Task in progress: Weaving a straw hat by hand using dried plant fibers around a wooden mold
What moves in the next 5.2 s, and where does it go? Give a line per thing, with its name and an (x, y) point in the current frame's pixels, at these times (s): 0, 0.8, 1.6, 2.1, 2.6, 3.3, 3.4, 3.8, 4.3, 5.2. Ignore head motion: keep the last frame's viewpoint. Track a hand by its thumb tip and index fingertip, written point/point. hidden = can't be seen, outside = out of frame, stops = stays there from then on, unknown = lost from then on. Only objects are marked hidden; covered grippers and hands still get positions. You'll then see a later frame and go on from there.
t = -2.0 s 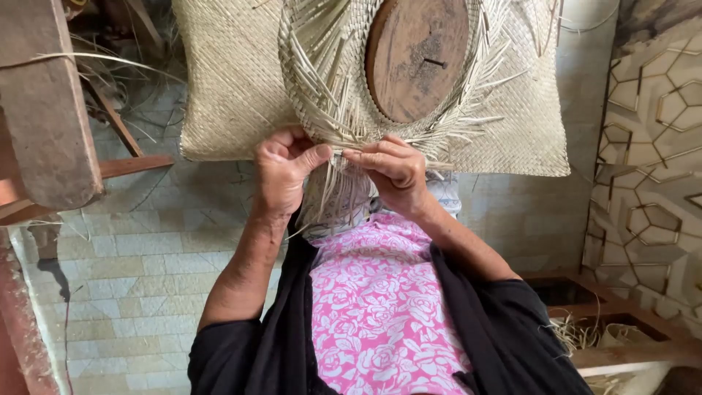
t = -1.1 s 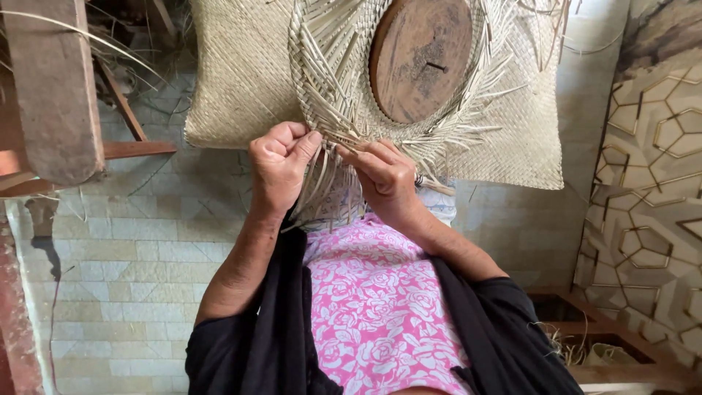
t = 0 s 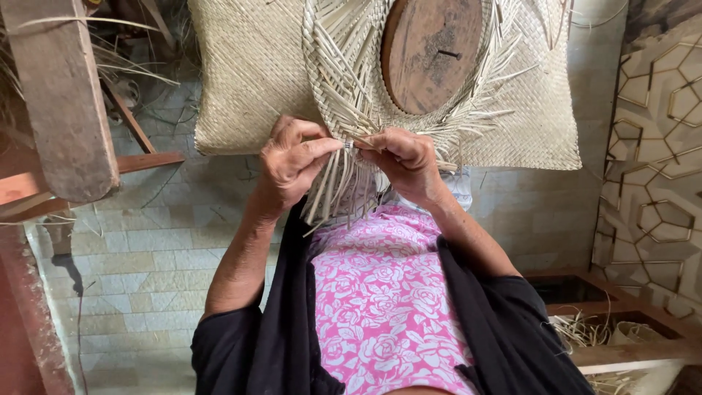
left hand: (333, 150)/(342, 145) (333, 152)/(329, 146) (340, 144)/(332, 127) (337, 140)/(316, 127) (343, 137)/(312, 165) (346, 154)/(329, 152) (346, 145)/(330, 162) (332, 136)/(328, 153) (332, 132)/(331, 151) (338, 131)/(336, 150)
right hand: (363, 151)/(361, 148) (360, 151)/(360, 149) (362, 151)/(358, 150) (367, 145)/(356, 144) (374, 149)/(349, 143) (390, 160)/(358, 142) (394, 160)/(362, 142) (408, 162)/(378, 143) (385, 152)/(360, 144) (373, 149)/(354, 148)

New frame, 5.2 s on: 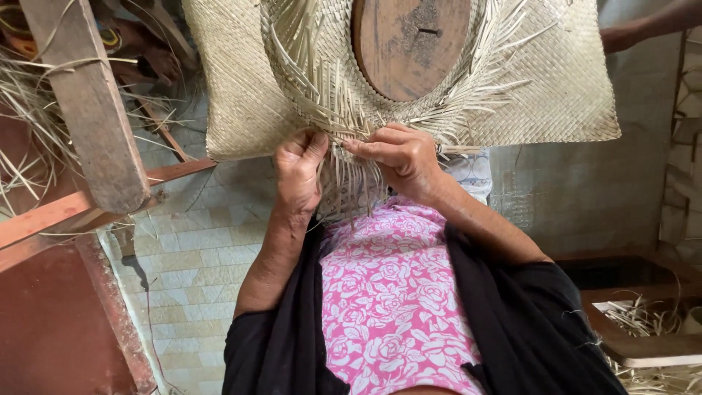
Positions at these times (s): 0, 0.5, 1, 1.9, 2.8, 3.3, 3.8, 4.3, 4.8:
left hand: (330, 133)/(329, 152) (317, 134)/(323, 160) (321, 141)/(325, 158) (321, 152)/(326, 149) (323, 149)/(316, 146) (341, 160)/(334, 156) (334, 146)/(312, 170) (327, 140)/(322, 163) (336, 147)/(324, 149)
right hand: (367, 147)/(345, 149) (369, 146)/(339, 146) (359, 147)/(333, 147) (348, 147)/(341, 146) (351, 149)/(345, 148) (352, 147)/(343, 151) (357, 147)/(342, 150) (384, 148)/(342, 143) (389, 151)/(353, 143)

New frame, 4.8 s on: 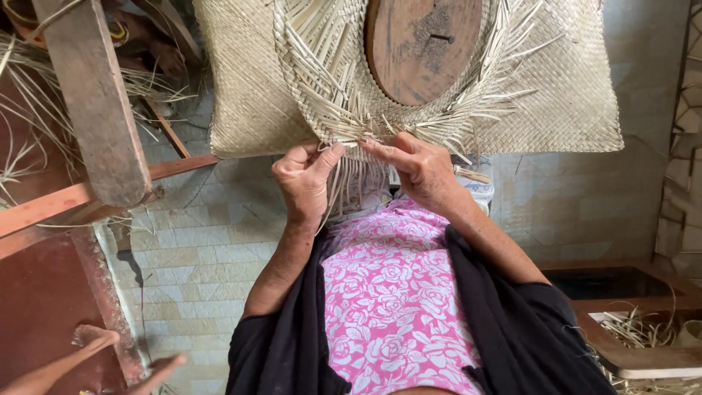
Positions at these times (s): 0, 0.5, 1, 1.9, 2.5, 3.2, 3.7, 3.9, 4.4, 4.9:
left hand: (343, 148)/(331, 150) (336, 139)/(329, 149) (332, 140)/(332, 156) (340, 136)/(339, 159) (320, 139)/(328, 157) (309, 143)/(311, 134) (333, 174)/(339, 172) (336, 189)/(334, 189) (340, 156)/(324, 152) (338, 153)/(336, 147)
right hand: (395, 155)/(360, 145) (397, 159)/(375, 149) (381, 152)/(356, 146) (370, 151)/(354, 151) (361, 155)/(344, 150) (358, 153)/(353, 153) (355, 152)/(351, 149) (358, 153)/(354, 150) (359, 155)/(356, 150) (356, 155)/(350, 155)

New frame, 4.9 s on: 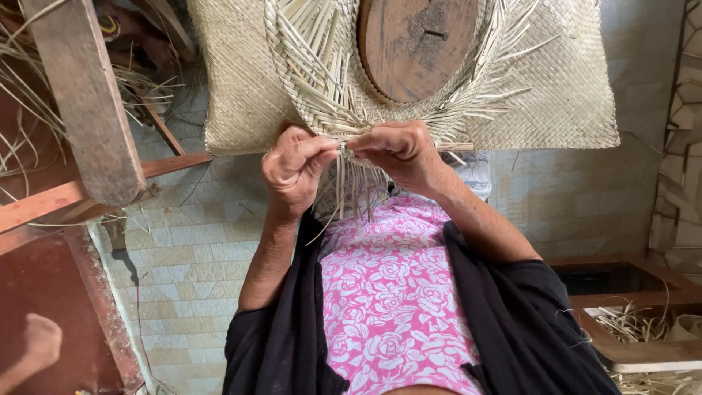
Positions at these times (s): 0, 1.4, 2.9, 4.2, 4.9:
left hand: (337, 149)/(334, 143) (338, 150)/(329, 145) (295, 133)/(300, 144) (332, 138)/(328, 163) (319, 137)/(326, 157)
right hand: (354, 151)/(349, 151) (373, 147)/(343, 142) (351, 143)/(356, 142) (369, 146)/(360, 153) (364, 145)/(347, 150)

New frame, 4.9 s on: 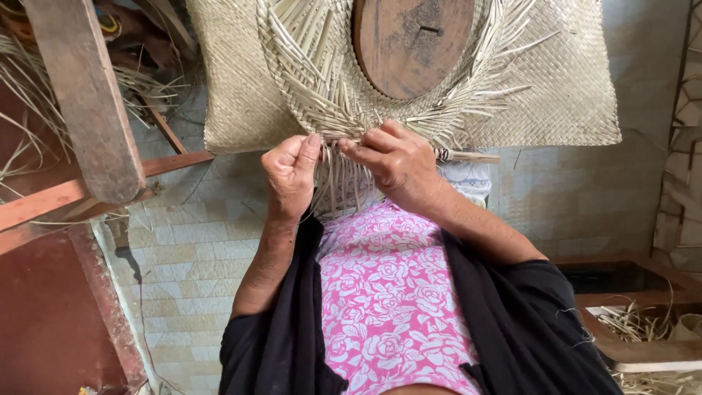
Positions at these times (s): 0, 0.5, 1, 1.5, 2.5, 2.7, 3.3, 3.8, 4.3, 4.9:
left hand: (316, 137)/(324, 157) (321, 145)/(328, 154) (324, 151)/(328, 147) (329, 190)/(331, 187) (341, 162)/(335, 158) (333, 151)/(311, 145) (328, 142)/(321, 170) (338, 150)/(329, 155) (323, 139)/(321, 156) (325, 139)/(325, 159)
right hand: (361, 145)/(344, 150) (362, 139)/(349, 151) (352, 146)/(348, 149) (352, 149)/(349, 150) (349, 150)/(341, 153) (354, 146)/(341, 146) (379, 144)/(336, 140) (391, 144)/(350, 138) (393, 148)/(371, 141) (369, 150)/(347, 146)

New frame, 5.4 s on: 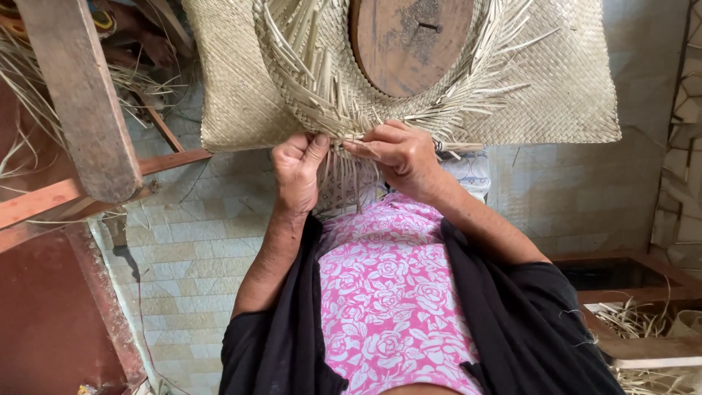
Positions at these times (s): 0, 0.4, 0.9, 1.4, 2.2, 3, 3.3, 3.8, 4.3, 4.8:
left hand: (329, 134)/(326, 158) (315, 136)/(325, 157) (324, 156)/(327, 153) (324, 159)/(330, 158) (339, 152)/(322, 150) (314, 147)/(304, 136) (326, 140)/(328, 159) (355, 151)/(342, 156) (327, 137)/(325, 152) (330, 139)/(326, 162)
right hand: (364, 144)/(346, 148) (359, 148)/(341, 150) (351, 142)/(344, 151) (352, 145)/(349, 148) (353, 147)/(350, 150) (360, 143)/(346, 149) (366, 143)/(342, 147) (376, 144)/(343, 140) (395, 140)/(374, 132) (374, 145)/(353, 144)

